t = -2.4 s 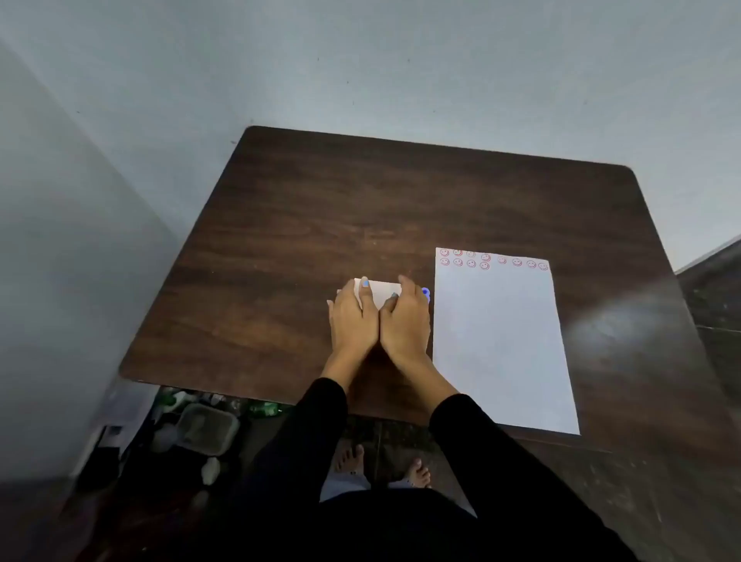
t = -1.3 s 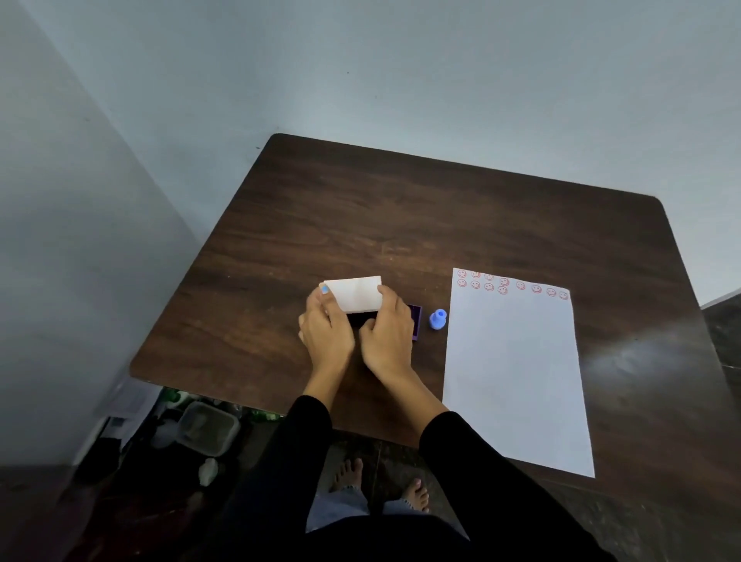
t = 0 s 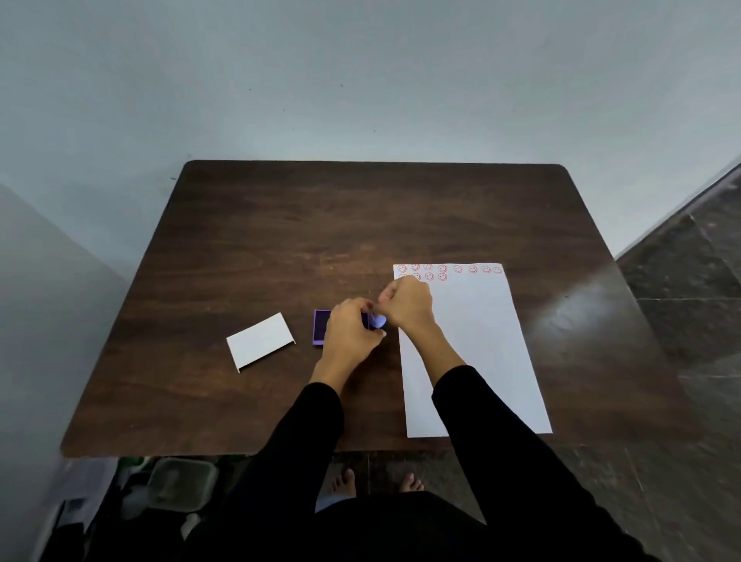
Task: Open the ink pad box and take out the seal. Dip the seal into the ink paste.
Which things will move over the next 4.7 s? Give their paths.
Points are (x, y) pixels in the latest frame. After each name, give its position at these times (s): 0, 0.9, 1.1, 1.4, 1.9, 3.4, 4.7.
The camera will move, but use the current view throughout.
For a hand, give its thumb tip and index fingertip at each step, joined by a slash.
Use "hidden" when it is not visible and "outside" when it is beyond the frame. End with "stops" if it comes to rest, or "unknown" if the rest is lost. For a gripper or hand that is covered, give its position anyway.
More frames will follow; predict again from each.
small blue stamp: (379, 316) (381, 312) (382, 313) (389, 313) (405, 278) (336, 321) (338, 319)
round blue stamp cap: (377, 323) (381, 318) (382, 320) (382, 331) (394, 356) stops
left hand: (383, 331)/(375, 310) (383, 321)/(374, 314) (383, 324)/(376, 318) (386, 336)/(377, 326) (397, 363)/(383, 336) (348, 347)/(307, 304) (347, 346)/(307, 303)
right hand: (385, 313)/(381, 308) (386, 297)/(389, 300) (394, 296)/(392, 301) (395, 303)/(389, 303) (407, 277)/(398, 281) (332, 321)/(338, 308) (331, 322)/(341, 313)

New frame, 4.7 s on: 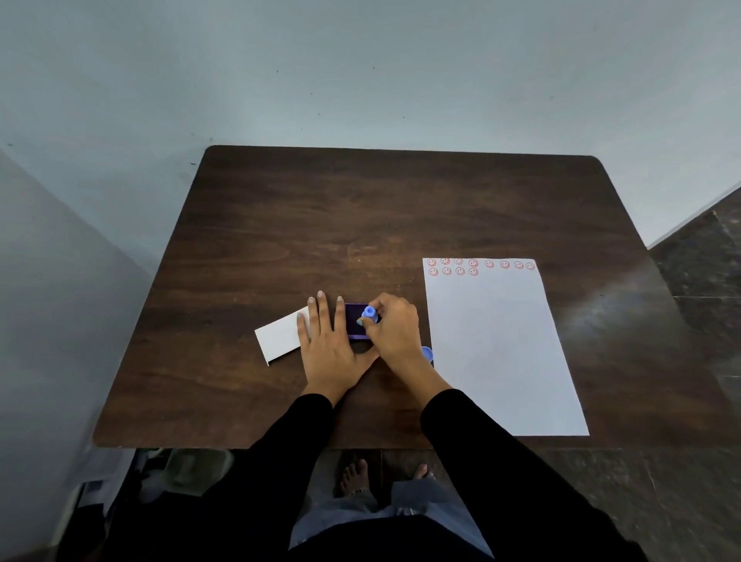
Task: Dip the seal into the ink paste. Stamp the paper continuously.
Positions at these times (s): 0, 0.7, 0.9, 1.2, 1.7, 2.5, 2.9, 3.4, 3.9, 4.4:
small blue stamp: (369, 314) (493, 269) (503, 272) (510, 267) (504, 270) (496, 272) stops
left hand: (377, 341)/(336, 297) (434, 265)/(413, 237) (437, 258)/(418, 232) (438, 256)/(417, 230) (436, 258)/(419, 229) stops
right hand: (361, 316)/(371, 308) (495, 267)/(478, 268) (507, 270)/(488, 270) (518, 264)/(504, 266) (507, 263)/(508, 264) (487, 272)/(500, 267) (485, 273)/(498, 267) (484, 270)/(494, 267) stops

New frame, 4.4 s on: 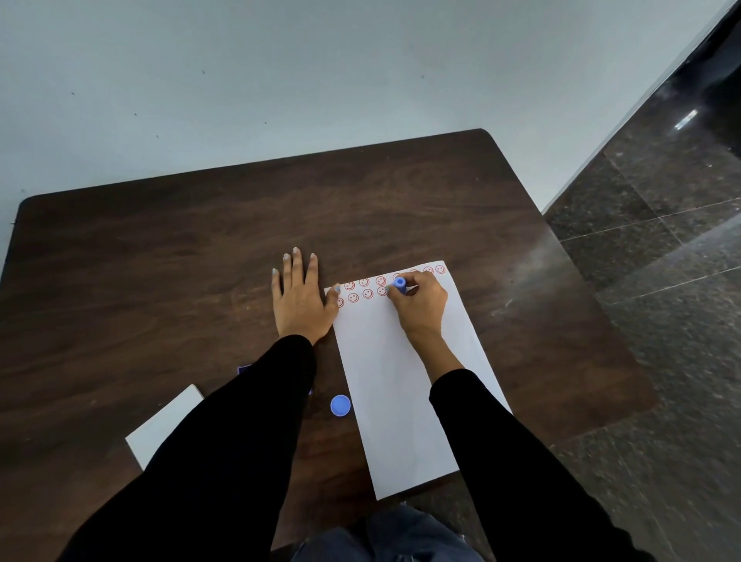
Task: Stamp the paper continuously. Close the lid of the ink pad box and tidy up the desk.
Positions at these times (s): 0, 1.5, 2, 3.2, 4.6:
small blue stamp: (401, 284) (412, 268) (368, 304) (323, 318) (322, 331)
round blue stamp cap: (340, 406) (340, 406) (344, 404) (313, 328) (318, 344)
left hand: (334, 285)/(309, 255) (333, 305)/(311, 282) (355, 424)/(348, 386) (327, 334)/(311, 313) (321, 354)/(296, 319)
right hand: (387, 285)/(398, 280) (409, 264)/(412, 265) (366, 307)/(366, 299) (324, 316)/(329, 303) (313, 339)/(322, 330)

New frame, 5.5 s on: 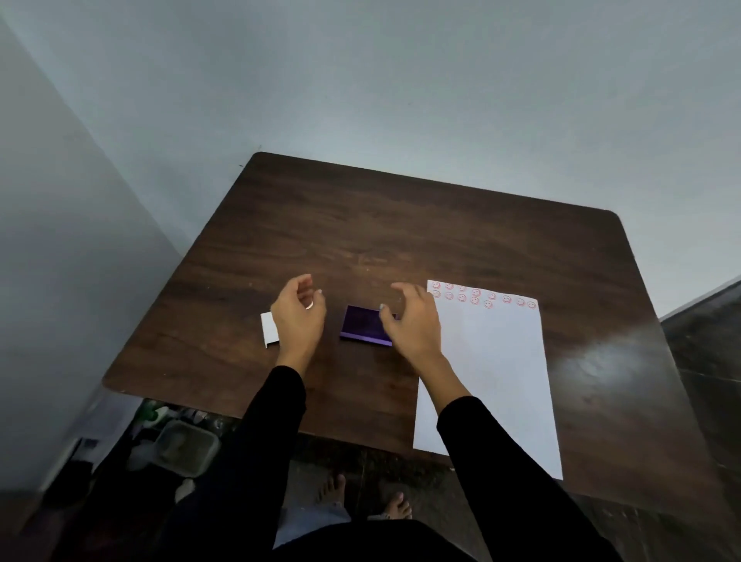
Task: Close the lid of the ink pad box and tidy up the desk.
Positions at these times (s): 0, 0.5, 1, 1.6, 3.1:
white ink pad lid: (272, 327) (292, 320) (358, 310) (371, 323) (370, 325)
left hand: (316, 292)/(309, 279) (263, 323)/(270, 331) (325, 309)/(338, 315) (347, 330)/(339, 309) (347, 330)/(340, 307)
right hand: (384, 303)/(394, 285) (313, 340)/(317, 307) (369, 331)/(389, 304) (389, 337)/(399, 324) (431, 349)/(450, 331)

